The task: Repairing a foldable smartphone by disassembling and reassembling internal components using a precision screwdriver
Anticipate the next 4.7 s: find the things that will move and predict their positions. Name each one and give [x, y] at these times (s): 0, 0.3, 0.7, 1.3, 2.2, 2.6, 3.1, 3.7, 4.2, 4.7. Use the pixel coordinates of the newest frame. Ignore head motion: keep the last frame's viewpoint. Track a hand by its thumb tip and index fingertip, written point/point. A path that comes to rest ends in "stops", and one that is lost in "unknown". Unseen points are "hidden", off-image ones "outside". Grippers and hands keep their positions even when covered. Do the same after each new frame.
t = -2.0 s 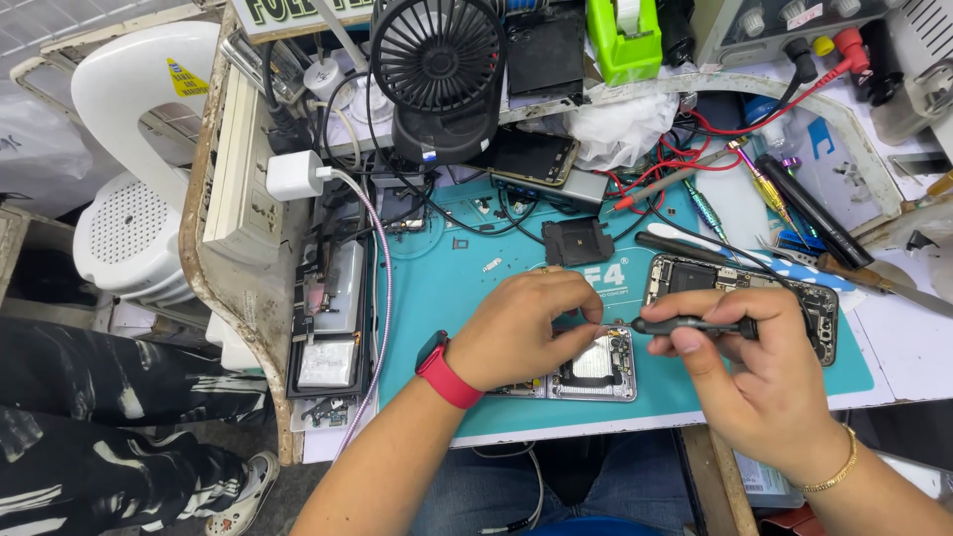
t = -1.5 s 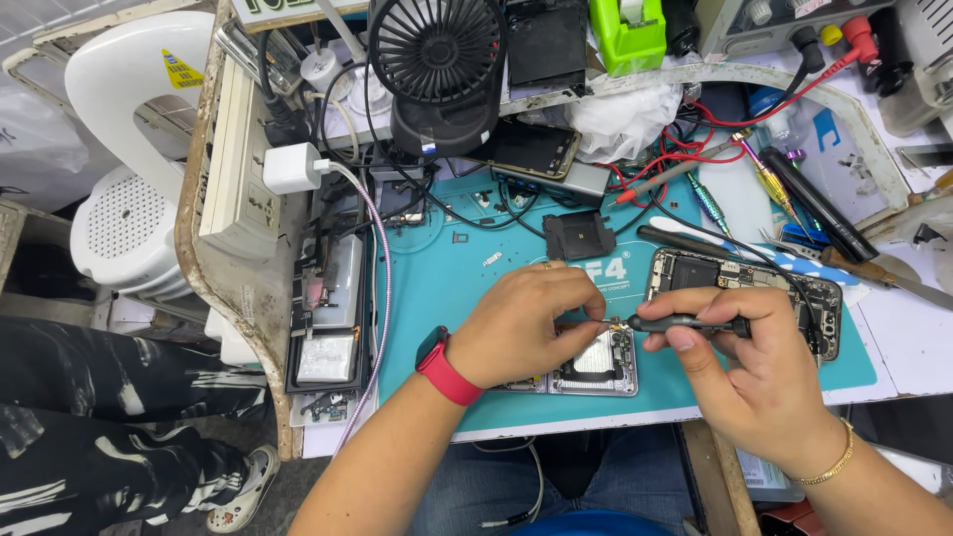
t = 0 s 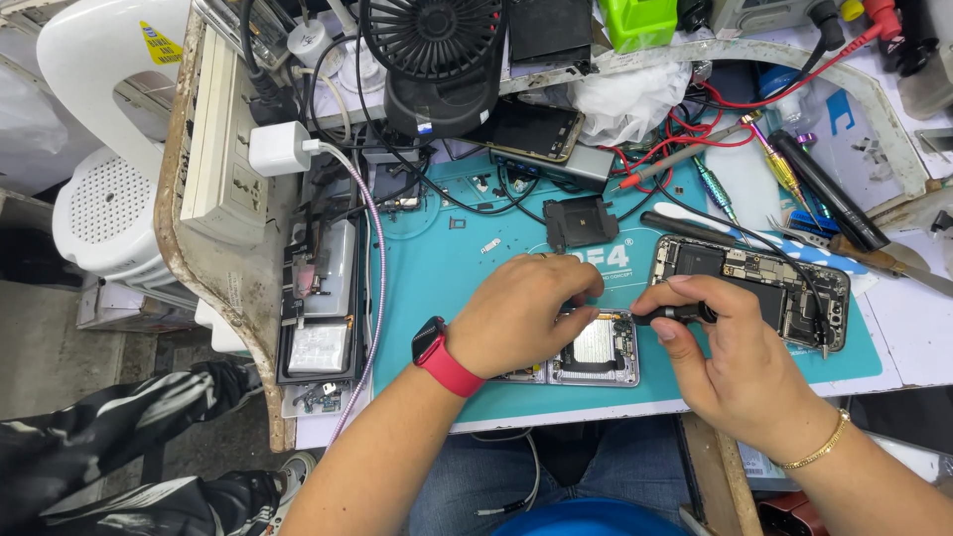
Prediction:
black precision screwdriver: [670, 313] [670, 313] [638, 323] [631, 308] [626, 316] [625, 317] [678, 294] [723, 289] [729, 290] [690, 312]
black inner cover plate: [579, 222] [579, 222] [579, 222] [579, 222] [579, 222] [579, 222] [579, 222] [582, 223] [573, 231] [619, 373]
left hand: [590, 312]/[591, 302] [591, 311]/[589, 302] [563, 253]/[571, 233] [371, 186]/[360, 167] [398, 186]/[394, 170] [403, 186]/[399, 171] [400, 185]/[395, 169] [564, 267]/[564, 235] [524, 223]/[542, 215] [612, 316]/[631, 315]
right hand: [665, 329]/[677, 287] [665, 329]/[676, 285] [651, 343]/[627, 305] [645, 328]/[632, 283] [629, 330]/[620, 300] [628, 327]/[621, 303] [674, 321]/[671, 292] [726, 290]/[708, 259] [719, 279]/[704, 255] [643, 327]/[626, 306]

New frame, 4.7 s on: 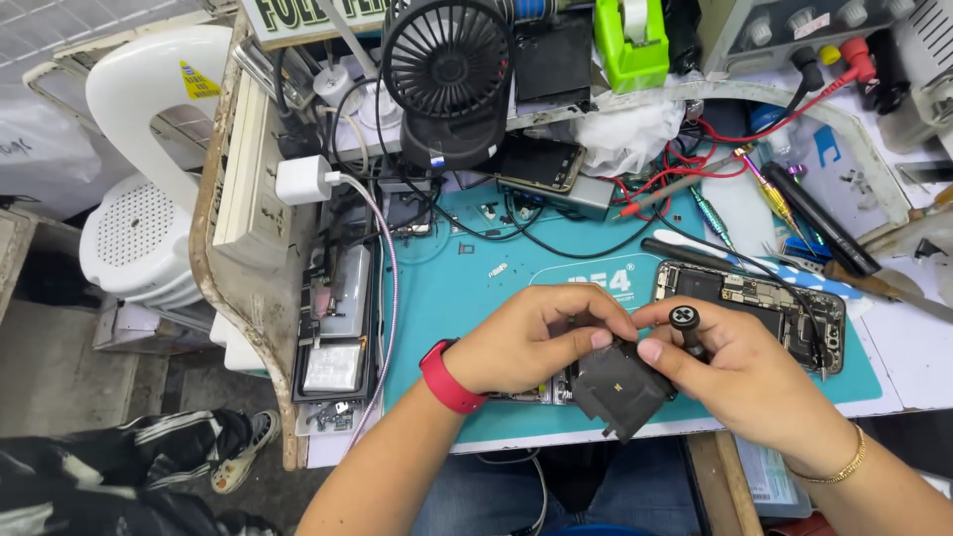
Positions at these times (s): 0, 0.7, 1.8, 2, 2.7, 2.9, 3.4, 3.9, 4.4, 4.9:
black precision screwdriver: [688, 331] [681, 331] [674, 360] [664, 377] [658, 381] [659, 379] [657, 384] [655, 382] [656, 378] [662, 377]
black inner cover plate: [619, 389] [601, 378] [601, 367] [606, 363] stops
left hand: [611, 333]/[629, 333] [589, 342]/[604, 342] [582, 335]/[614, 340] [604, 361]/[628, 336] [612, 376]/[634, 343] [611, 377]/[633, 344] [612, 376]/[633, 346] [613, 378]/[633, 346] [614, 370]/[633, 347] [622, 380]/[630, 345]
right hand: [643, 345]/[627, 325] [656, 341]/[673, 362] [670, 373]/[657, 347] [666, 387]/[653, 366] [649, 393]/[649, 383] [649, 395]/[650, 385] [648, 400]/[652, 388] [655, 398]/[649, 384] stops

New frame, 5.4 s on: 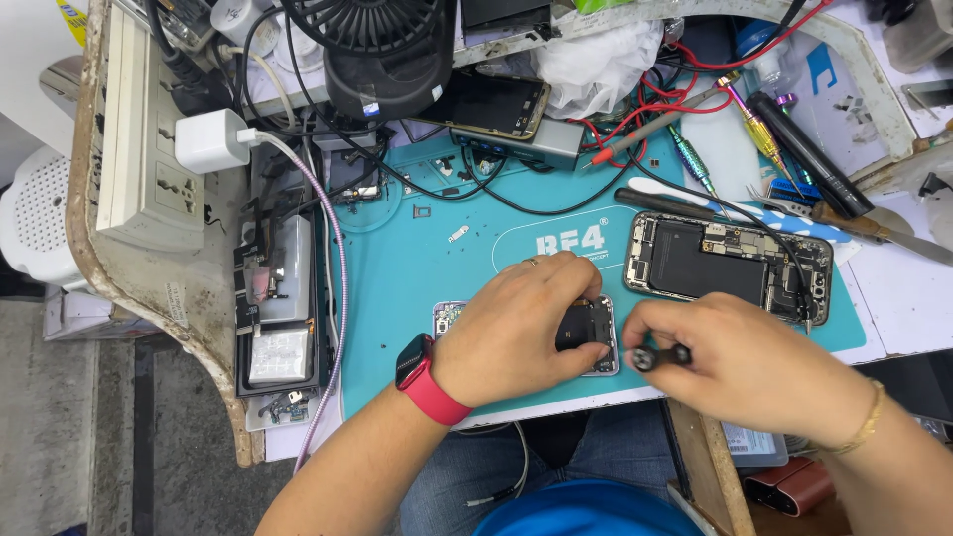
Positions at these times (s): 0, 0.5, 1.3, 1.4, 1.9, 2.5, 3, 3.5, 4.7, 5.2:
black precision screwdriver: [660, 357] [676, 387] [636, 408] [638, 408] [644, 391] [628, 392] [659, 385] [598, 362] [768, 304] [685, 373]
opened purple foldable phone: [530, 339] [530, 339] [530, 339] [530, 339] [530, 339] [530, 339] [530, 339] [530, 339] [615, 226] [578, 231]
black inner cover plate: [584, 331] [584, 330] [579, 331] [579, 333] [577, 331] [576, 335] [569, 335] [569, 335] hidden [601, 282]
left hand: [595, 353]/[587, 305] [597, 351]/[593, 300] [593, 349]/[595, 309] [595, 349]/[595, 310] [588, 345]/[587, 305] [582, 342]/[579, 299] [524, 267]/[546, 258] [506, 236]/[512, 220] [522, 236]/[554, 246] [565, 267]/[593, 230]
right hand: [649, 367]/[634, 358] [704, 374]/[656, 371] [659, 391]/[641, 373] [665, 386]/[642, 371] [676, 382]/[664, 383] [661, 375]/[627, 350] [693, 358]/[664, 366] [575, 405]/[622, 353] [684, 307]/[727, 330] [622, 353]/[687, 358]

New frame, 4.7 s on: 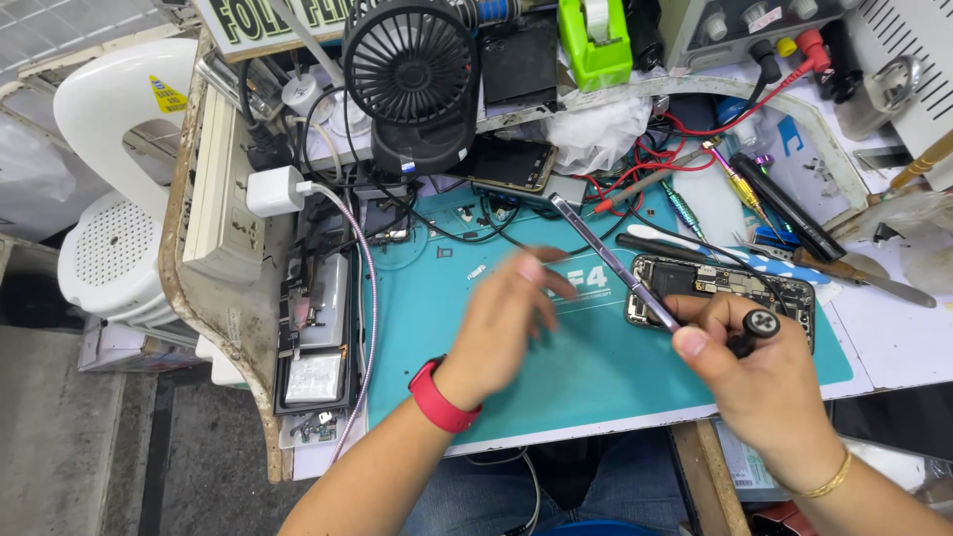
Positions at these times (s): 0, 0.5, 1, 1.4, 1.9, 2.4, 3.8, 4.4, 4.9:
black precision screwdriver: [752, 332] [679, 392] [701, 370] [698, 379] [690, 386] [706, 386] hidden hidden [652, 337]
opened purple foldable phone: [616, 265] [582, 267] [614, 288] [620, 297] [619, 303] [633, 302] hidden hidden [438, 395]
black inner cover plate: hidden [605, 313] [607, 344] [608, 351] [607, 355] [617, 354] hidden hidden [405, 420]
left hand: [534, 269]/[561, 280] [570, 296]/[595, 266] [579, 312]/[604, 275] [584, 319]/[607, 282] [585, 321]/[608, 289] [586, 323]/[614, 283] [406, 356]/[412, 359] [322, 400]/[330, 405] [411, 362]/[411, 380]
right hand: [678, 335]/[718, 356] [622, 374]/[681, 378] [643, 356]/[637, 325] [642, 360]/[647, 334] [636, 367]/[643, 340] [646, 365]/[661, 341] unknown

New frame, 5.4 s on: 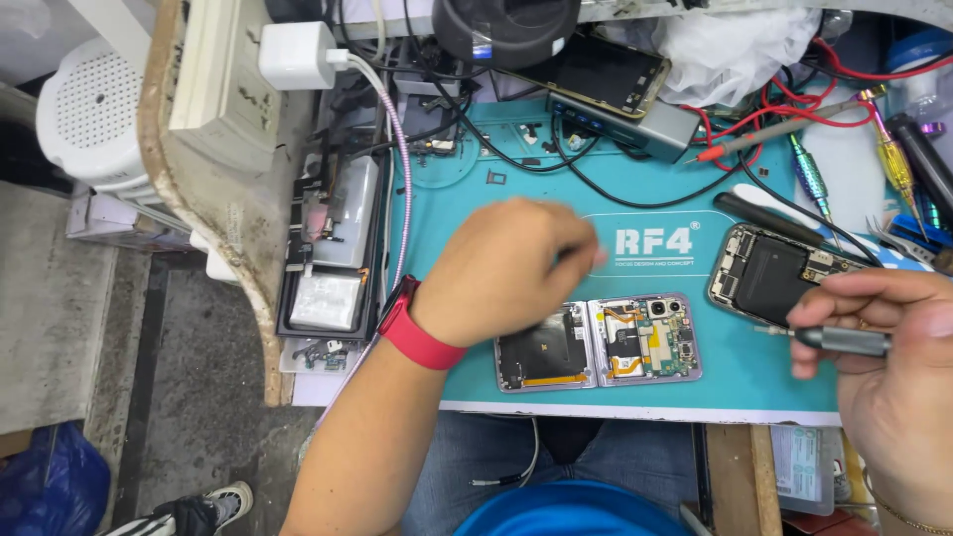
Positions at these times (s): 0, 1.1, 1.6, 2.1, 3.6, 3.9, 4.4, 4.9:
black precision screwdriver: [837, 339] [840, 333] [836, 329] [851, 350] [642, 302] [611, 303] [576, 301] [600, 307]
left hand: [601, 254]/[562, 271] [532, 209]/[523, 210] [496, 223]/[521, 201] [599, 244]/[611, 252] [566, 204]/[563, 182] [549, 183]/[542, 156] stops
right hand: [936, 310]/[840, 290] [820, 310]/[883, 274] [818, 306]/[878, 269] [844, 324]/[842, 291] [602, 320]/[604, 298] [583, 316]/[576, 304] [579, 325]/[559, 295] [578, 322]/[574, 291]

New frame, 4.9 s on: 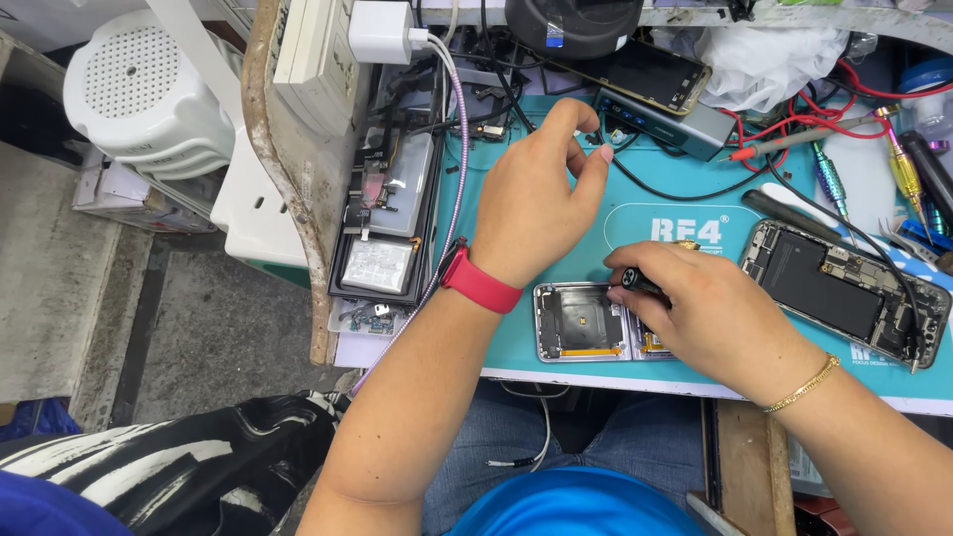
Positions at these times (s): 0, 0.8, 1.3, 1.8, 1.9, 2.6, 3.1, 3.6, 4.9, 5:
black precision screwdriver: [637, 283] [647, 209] [598, 202] [710, 224] [747, 250] [750, 289] [754, 288] [756, 288] [702, 308] [702, 308]
left hand: [602, 154]/[593, 136] [489, 86]/[480, 73] [493, 90]/[483, 73] [598, 129]/[609, 119] [620, 180]/[637, 169] [661, 258]/[655, 253] [658, 252]/[653, 249] [658, 254]/[655, 250] [617, 286]/[590, 287] [611, 281]/[584, 283]
right hand: [615, 297]/[613, 267] [645, 198]/[657, 178] [601, 198]/[595, 189] [725, 221]/[726, 206] [758, 255]/[770, 240] [761, 305]/[766, 292] [767, 301]/[772, 290] [773, 302]/[783, 291] [711, 315]/[728, 279] [711, 314]/[725, 279]

